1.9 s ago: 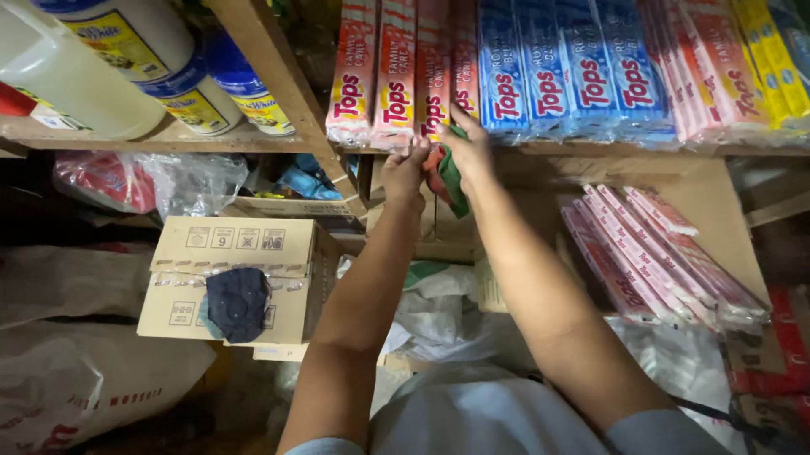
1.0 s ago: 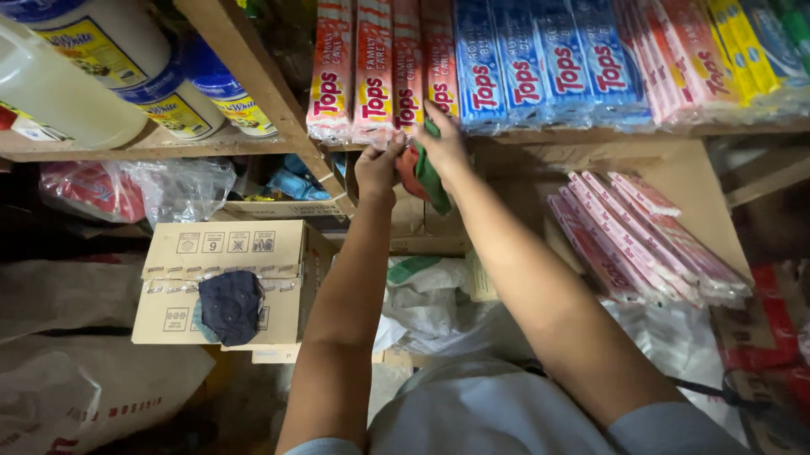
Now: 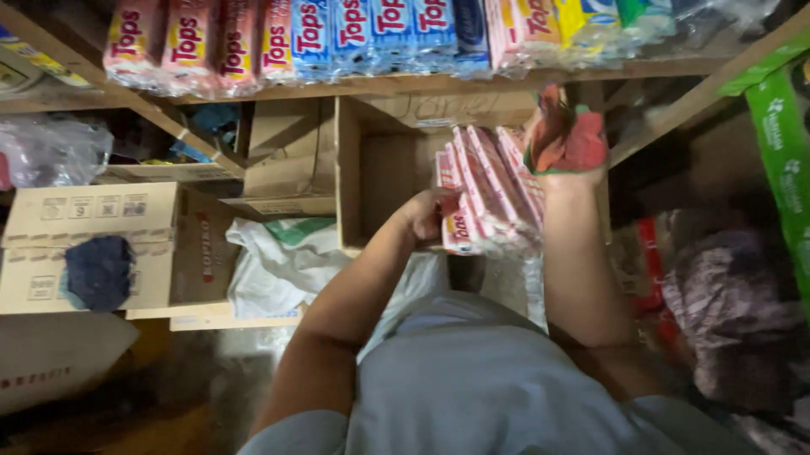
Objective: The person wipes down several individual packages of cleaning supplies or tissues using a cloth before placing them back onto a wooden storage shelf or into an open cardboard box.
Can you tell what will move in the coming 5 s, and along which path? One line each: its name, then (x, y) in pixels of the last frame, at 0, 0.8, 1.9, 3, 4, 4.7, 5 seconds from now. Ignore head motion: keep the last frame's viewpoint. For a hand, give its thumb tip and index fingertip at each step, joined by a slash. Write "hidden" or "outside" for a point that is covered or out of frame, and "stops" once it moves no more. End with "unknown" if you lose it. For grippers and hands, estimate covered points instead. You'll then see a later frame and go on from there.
green and orange cloth: (564, 139) (549, 140) (401, 136) (482, 120) (344, 168) (422, 159) (381, 135)
red-pink Tops Family Care pack: (453, 200) (419, 177) (381, 185) (373, 172) (329, 120) (262, 162) (277, 186)
left hand: (461, 193)/(470, 200) (404, 189)/(417, 171) (340, 201)/(377, 183) (359, 233)/(360, 181) (326, 157)/(324, 121) (322, 158)/(311, 143) (338, 170)/(321, 150)
right hand: (592, 111)/(561, 95) (598, 115)/(541, 104) (395, 172)/(388, 137) (500, 111)/(498, 82) (377, 197)/(343, 178) (446, 147)/(439, 120) (384, 142)/(384, 120)

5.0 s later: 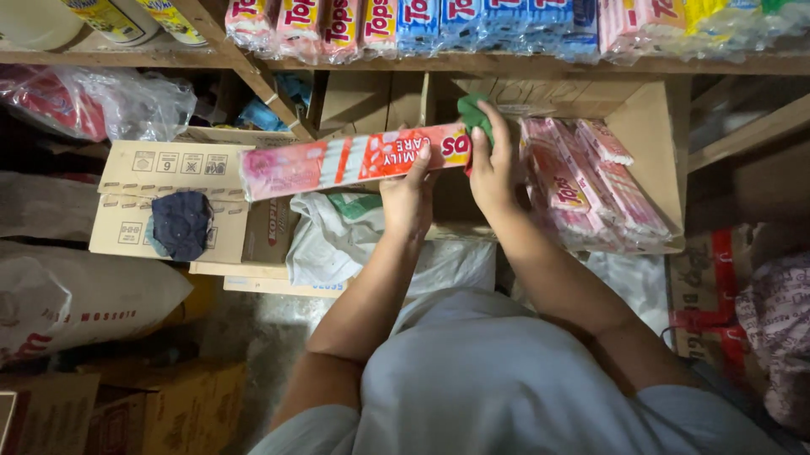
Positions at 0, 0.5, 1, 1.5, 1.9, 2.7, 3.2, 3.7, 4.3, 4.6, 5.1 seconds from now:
green and orange cloth: (475, 120) (488, 132) (469, 162) (465, 173) (390, 230) (463, 42) (547, 54) (637, 75) (569, 218) (564, 211) (579, 167)
red-pink Tops Family Care pack: (361, 159) (378, 157) (370, 156) (373, 152) (366, 147) (431, 185) (483, 170) (509, 157) (428, 166) (446, 158) (481, 167)
left hand: (423, 151)/(405, 129) (421, 155)/(415, 143) (360, 133)/(417, 128) (324, 151)/(384, 136) (333, 155)/(391, 156) (414, 178)/(447, 173) (482, 209)/(489, 172) (462, 208)/(468, 141) (410, 169)/(432, 124) (391, 169)/(406, 120) (382, 244)/(393, 215)
right hand: (477, 128)/(480, 104) (516, 118)/(492, 120) (460, 183)/(461, 159) (478, 208)/(464, 166) (422, 278)/(382, 234) (437, 94)/(468, 32) (575, 26)/(543, 58) (676, 35)/(639, 50) (542, 170)/(528, 158) (562, 164)/(548, 155) (592, 85)/(561, 104)

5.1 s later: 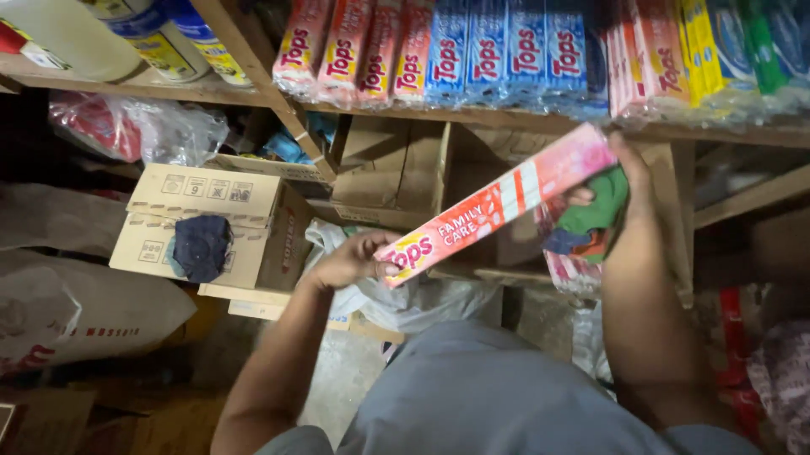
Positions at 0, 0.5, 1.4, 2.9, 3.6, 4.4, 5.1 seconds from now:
green and orange cloth: (592, 212) (450, 270) (397, 130) (473, 163) (645, 199) (732, 210) (628, 203)
red-pink Tops Family Care pack: (496, 205) (422, 111) (378, 12) (395, 41) stops
left hand: (397, 273)/(409, 246) (407, 224)/(406, 198) (344, 84)/(347, 47) (465, 172)/(460, 158) (570, 192)/(549, 163) (584, 243)/(592, 239) (531, 233)/(550, 215)
right hand: (606, 138)/(576, 152) (417, 214)/(418, 184) (376, 62)/(392, 30) (502, 111)/(495, 103) (704, 193)/(670, 170) outside/(760, 173) (626, 234)/(638, 188)

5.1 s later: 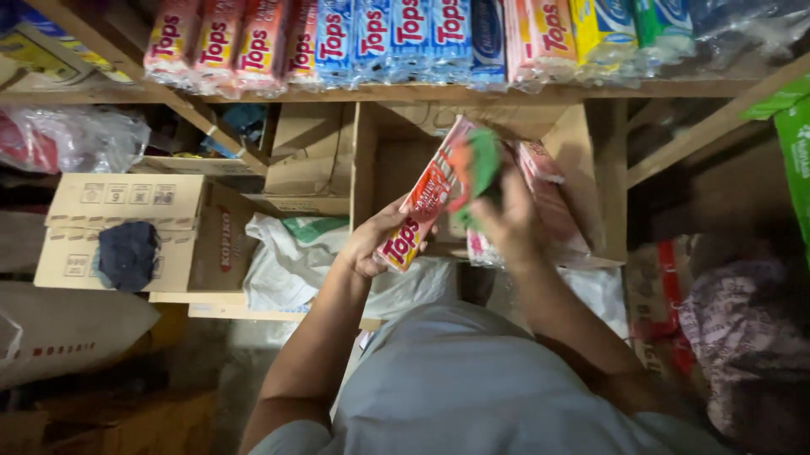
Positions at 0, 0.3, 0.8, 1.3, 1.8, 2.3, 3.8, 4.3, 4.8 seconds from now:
green and orange cloth: (475, 171) (350, 225) (391, 149) (475, 108) (506, 117) (512, 111) (363, 157) (333, 223) (375, 201)
red-pink Tops Family Care pack: (427, 193) (407, 184) (394, 189) (387, 207) (397, 199) (412, 190) (381, 157) (335, 120) (284, 123)
left hand: (404, 212)/(428, 191) (349, 211)/(372, 192) (352, 243)/(378, 193) (319, 259)/(371, 205) (328, 204)/(374, 190) (357, 203)/(399, 225) (349, 235)/(363, 177) (273, 184)/(329, 150) (322, 161)/(319, 134)
right hand: (474, 202)/(485, 155) (345, 273)/(332, 228) (380, 187)/(379, 146) (463, 120)/(481, 85) (505, 92)/(506, 108) (568, 82)/(546, 80) (352, 206)/(356, 155) (325, 264)/(321, 236) (395, 223)/(371, 215)

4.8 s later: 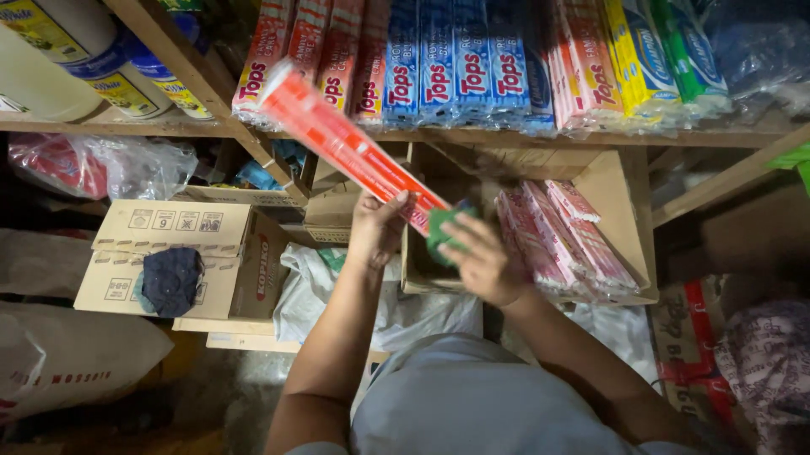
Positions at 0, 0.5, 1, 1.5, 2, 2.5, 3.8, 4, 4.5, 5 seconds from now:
green and orange cloth: (447, 233) (476, 203) (480, 185) (493, 180) (472, 197) (490, 201) (412, 235) (405, 228) (412, 184) (396, 205)
red-pink Tops Family Care pack: (364, 158) (366, 204) (367, 221) (370, 214) (360, 224) (344, 202) (366, 201) (370, 206) (369, 166) (359, 162)
left hand: (401, 193)/(398, 169) (414, 207)/(397, 181) (424, 219)/(403, 191) (418, 217)/(401, 190) (413, 215)/(388, 190) (401, 216)/(395, 210) (355, 229)/(341, 176) (364, 227)/(343, 185) (341, 246)/(346, 233) (344, 226)/(357, 219)
right hand: (464, 254)/(443, 245) (498, 187)/(485, 174) (493, 172)/(481, 178) (491, 174)/(492, 178) (456, 199)/(470, 171) (502, 181)/(498, 186) (409, 205)/(404, 188) (397, 185)/(394, 171) (392, 151)/(399, 145) (372, 184)/(371, 173)

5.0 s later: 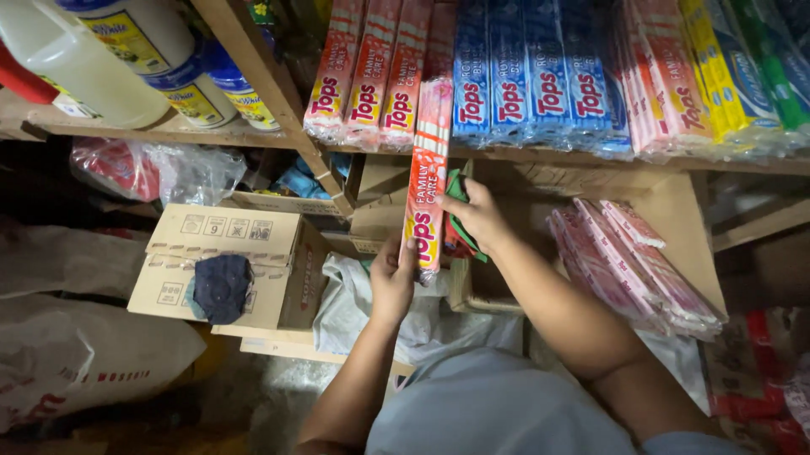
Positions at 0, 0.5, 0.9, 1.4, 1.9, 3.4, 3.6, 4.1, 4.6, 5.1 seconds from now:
green and orange cloth: (459, 221) (447, 205) (449, 195) (447, 189) (455, 214) (472, 199) (549, 204) (753, 232) (755, 239) (733, 243)
red-pink Tops Family Care pack: (429, 177) (423, 138) (425, 123) (428, 131) (426, 146) (430, 92) stops
red-pink Tops Family Care pack: (618, 255) (618, 255) (618, 255) (618, 255) (618, 255) (618, 255) (618, 255) (618, 255) (629, 247) (590, 245)
left hand: (410, 241)/(420, 234) (407, 197)/(408, 183) (421, 178)/(416, 160) (429, 192)/(417, 164) (437, 206)/(419, 174) (421, 147)/(428, 165) (466, 180)/(466, 192) (633, 262)/(611, 253) (678, 282)/(626, 234) (590, 239)/(573, 215)
right hand: (437, 199)/(434, 187) (426, 191)/(433, 160) (429, 175)/(427, 156) (426, 176)/(432, 141) (437, 187)/(434, 166) (462, 193)/(473, 151) (580, 175)/(548, 173) (804, 231)/(775, 213) outside/(786, 221) (794, 235)/(752, 210)

